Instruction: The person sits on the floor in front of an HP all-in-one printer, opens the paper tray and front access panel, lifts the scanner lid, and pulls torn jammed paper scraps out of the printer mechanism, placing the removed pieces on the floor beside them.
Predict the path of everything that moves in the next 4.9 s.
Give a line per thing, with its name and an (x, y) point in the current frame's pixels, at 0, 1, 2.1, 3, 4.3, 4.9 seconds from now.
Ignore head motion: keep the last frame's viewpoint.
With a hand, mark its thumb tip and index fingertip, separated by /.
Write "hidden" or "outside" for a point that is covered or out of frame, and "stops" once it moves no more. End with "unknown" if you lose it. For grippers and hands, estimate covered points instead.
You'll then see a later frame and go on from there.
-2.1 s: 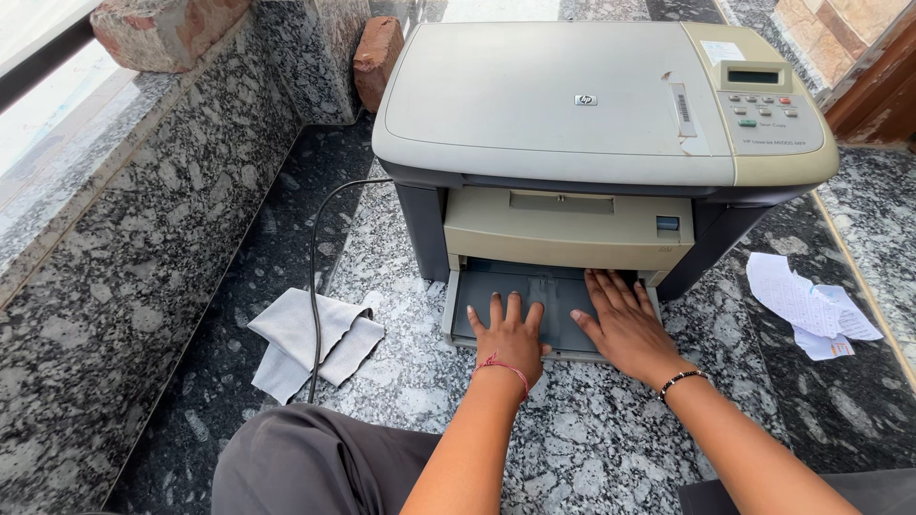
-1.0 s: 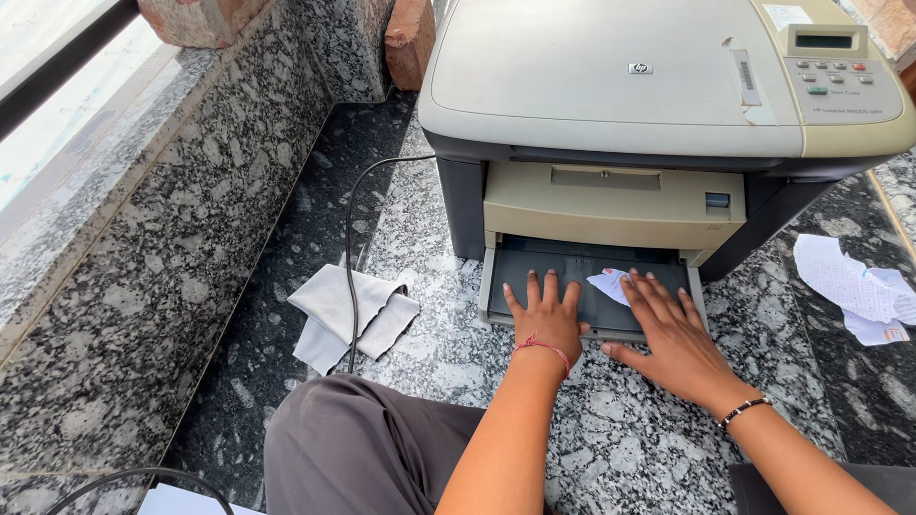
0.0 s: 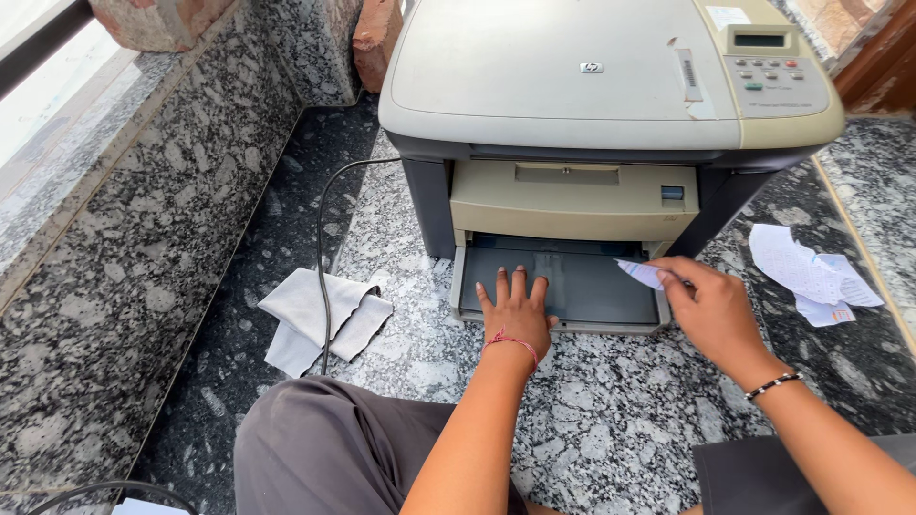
white paper scrap with blue lines: (641, 272) (872, 237) (907, 314) stops
left hand: (553, 319)/(540, 280) (768, 296)/(771, 243) (718, 298)/(727, 258) (532, 249)/(512, 233) (536, 319)/(520, 269) (568, 277)/(567, 198)
right hand: (667, 278)/(654, 269) (896, 253)/(893, 238) (872, 238)/(909, 207) (549, 267)/(572, 234) (566, 335)/(576, 277) (611, 300)/(631, 215)

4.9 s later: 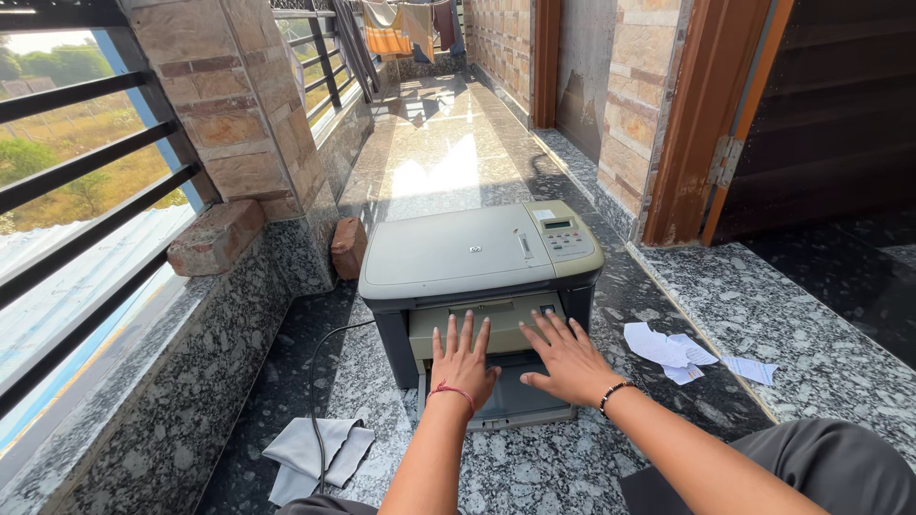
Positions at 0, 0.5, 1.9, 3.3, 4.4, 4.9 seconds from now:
printer scanner lid unit: (481, 249) (481, 249) (481, 249) (481, 249) (480, 232) (477, 207)
left hand: (497, 373)/(485, 320) (447, 357)/(444, 304) (490, 364)/(474, 310) (495, 366)/(477, 307) (484, 290)/(482, 271) (476, 245)/(477, 232)
right hand: (525, 381)/(524, 324) (545, 353)/(542, 290) (537, 343)/(542, 317) (551, 343)/(555, 306) (557, 349)/(555, 308) (559, 352)/(555, 310)

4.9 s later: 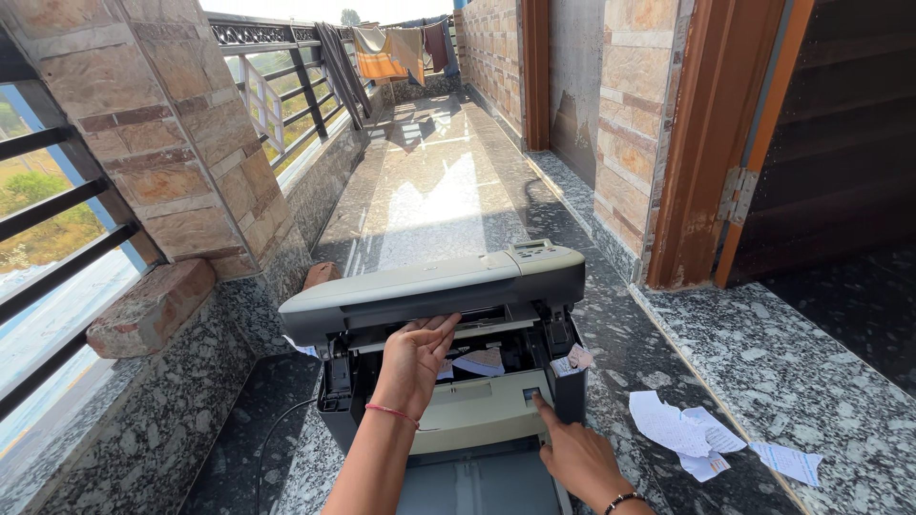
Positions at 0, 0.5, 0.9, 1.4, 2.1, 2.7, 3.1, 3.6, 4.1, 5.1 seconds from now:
pinkish printed paper scrap: (572, 360) (572, 360) (572, 360) (574, 358) (573, 362) (577, 365) (580, 365) (604, 361) (612, 356) (702, 381)
left hand: (435, 334)/(440, 310) (434, 325)/(440, 302) (457, 344)/(452, 316) (556, 377)/(535, 336) (567, 407)/(557, 357) (553, 407)/(556, 360) (554, 395)/(555, 362) (558, 394)/(555, 365) (558, 402)/(556, 354) (637, 390)/(648, 366)
right hand: (549, 452)/(543, 394) (550, 455)/(545, 396) (543, 449)/(544, 394) (584, 357)/(592, 333) (588, 362)/(591, 362) (599, 363)/(596, 366) (603, 363)/(599, 366) (632, 357)/(632, 360) (641, 359)/(638, 360) (724, 382)/(732, 382)

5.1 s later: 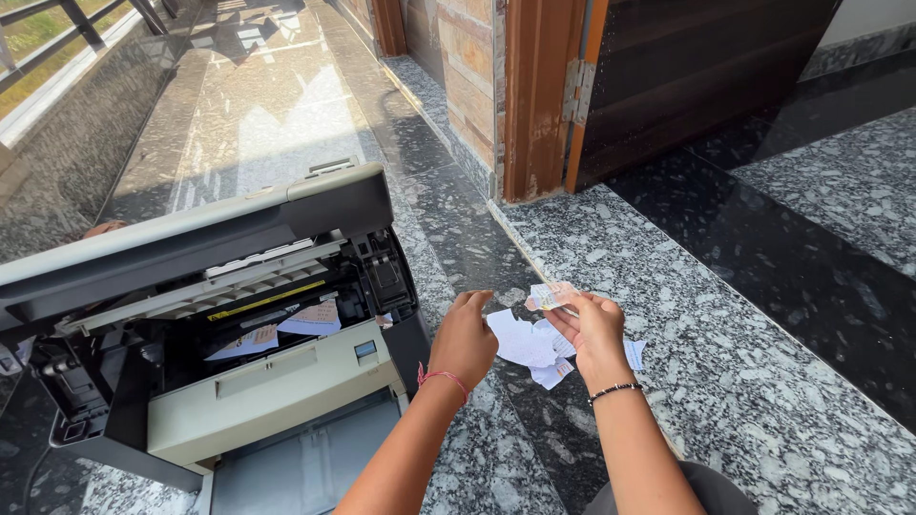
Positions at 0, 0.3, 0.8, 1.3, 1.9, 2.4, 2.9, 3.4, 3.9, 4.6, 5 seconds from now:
pinkish printed paper scrap: (550, 296) (540, 331) hidden hidden hidden hidden hidden hidden hidden hidden hidden
tiny white paper scrap: (384, 319) (384, 319) (384, 319) (384, 319) (384, 321) (386, 320) (459, 279) (562, 315) (550, 413) stops
left hand: (477, 324)/(489, 296) (479, 331)/(489, 298) (438, 308)/(451, 282) (335, 332)/(342, 304) (300, 358)/(308, 326) (300, 356)/(308, 324) (341, 348)/(351, 312) (473, 352)/(494, 311) (506, 363)/(518, 295) (431, 348)/(427, 281) (264, 398)/(253, 327)
right hand: (565, 297)/(573, 295) (556, 317)/(572, 311) (509, 293)/(530, 271) (376, 332)/(380, 299) (369, 336)/(375, 318) (382, 321)/(383, 317) (462, 273)/(457, 270) (566, 315)/(562, 307) (544, 323)/(550, 305) (433, 330)/(433, 290) (274, 404)/(281, 344)

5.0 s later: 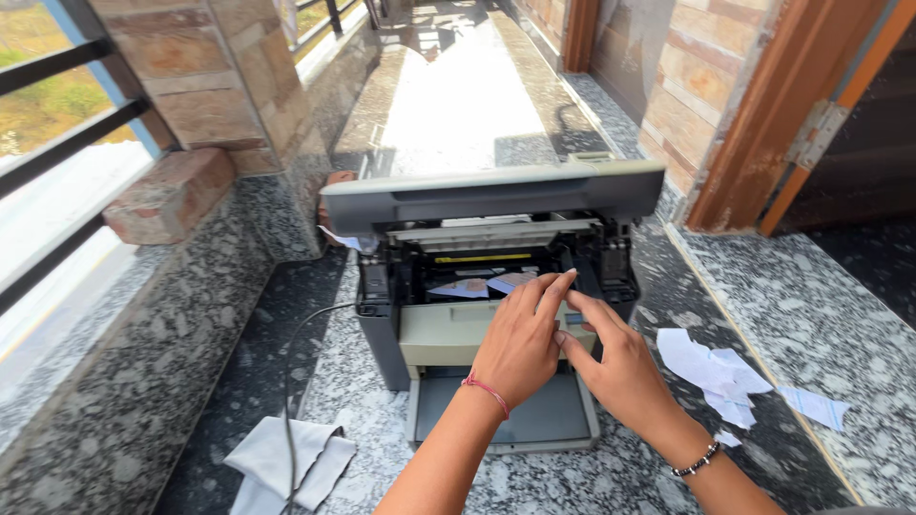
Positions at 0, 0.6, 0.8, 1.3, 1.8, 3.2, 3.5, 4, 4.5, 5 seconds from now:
crumpled white paper strip: (343, 239) (343, 239) (343, 239) (343, 239) (371, 259) (396, 265) (413, 269) (500, 266) (718, 289) (782, 333)
left hand: (553, 328)/(572, 269) (368, 293)/(369, 276) (357, 321)/(349, 304) (358, 320)/(353, 307) (355, 252)/(337, 243) (379, 269)/(369, 257) (408, 276)/(403, 267) (494, 268)/(491, 268) (678, 295)/(672, 295) (746, 330)/(737, 329)
right hand: (560, 334)/(567, 290) (408, 294)/(408, 274) (395, 308)/(391, 298) (402, 328)/(380, 323) (408, 259)/(401, 264) (428, 270)/(426, 280) (449, 275)/(446, 281) (539, 267)/(535, 272) (737, 287)/(726, 292) (788, 344)/(778, 344)

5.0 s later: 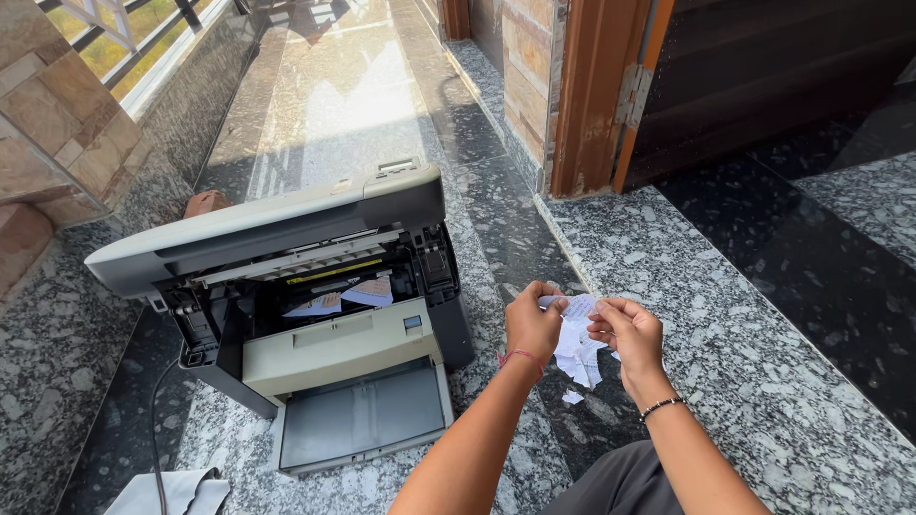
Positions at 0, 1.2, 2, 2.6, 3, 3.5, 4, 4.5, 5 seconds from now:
left hand: (562, 299)/(557, 299) (557, 328)/(545, 305) (368, 318)/(375, 309) (342, 334)/(318, 297) (356, 333)/(332, 302) (353, 323)/(323, 299) stops
right hand: (604, 304)/(598, 305) (585, 328)/(603, 317) (496, 329)/(494, 311) (363, 318)/(363, 289) (364, 331)/(381, 297) (397, 292)/(392, 272) (399, 309)/(391, 284) (398, 310)/(393, 301) (394, 291)/(393, 279)

